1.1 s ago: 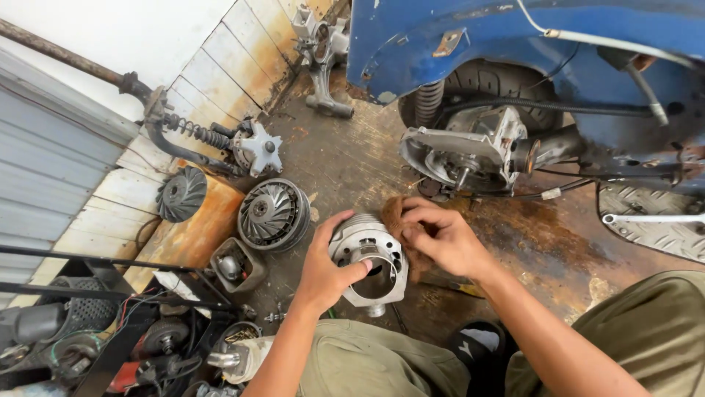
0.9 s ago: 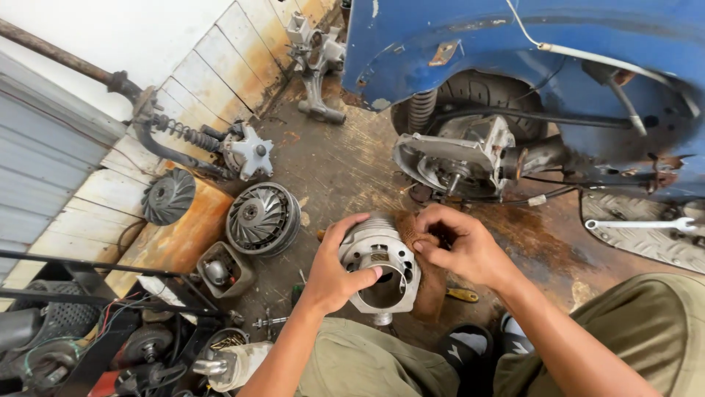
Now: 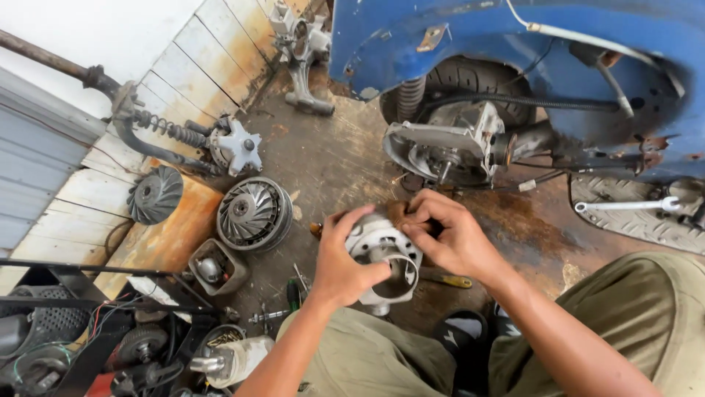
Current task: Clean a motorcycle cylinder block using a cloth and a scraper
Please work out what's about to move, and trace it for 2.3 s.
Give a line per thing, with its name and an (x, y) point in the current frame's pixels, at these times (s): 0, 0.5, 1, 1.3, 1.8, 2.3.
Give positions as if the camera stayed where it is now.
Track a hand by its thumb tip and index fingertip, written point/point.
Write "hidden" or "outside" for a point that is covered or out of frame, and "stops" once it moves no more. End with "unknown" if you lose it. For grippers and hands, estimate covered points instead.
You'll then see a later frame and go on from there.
finned silver cylinder block: (381, 260) (381, 238) (394, 235) (397, 236) (405, 249) (400, 247)
brown cloth: (414, 224) (453, 232) (447, 229) (449, 236) (461, 244) (467, 273)
left hand: (384, 267)/(371, 205) (382, 257)/(366, 193) (401, 263)/(384, 193) (404, 268)/(391, 196) (406, 284)/(407, 210) (409, 289)/(402, 214)
right hand: (405, 229)/(413, 233) (461, 209)/(458, 216) (451, 222)/(449, 223) (438, 229)/(437, 222) (456, 192)/(449, 194) (434, 249)/(432, 235)

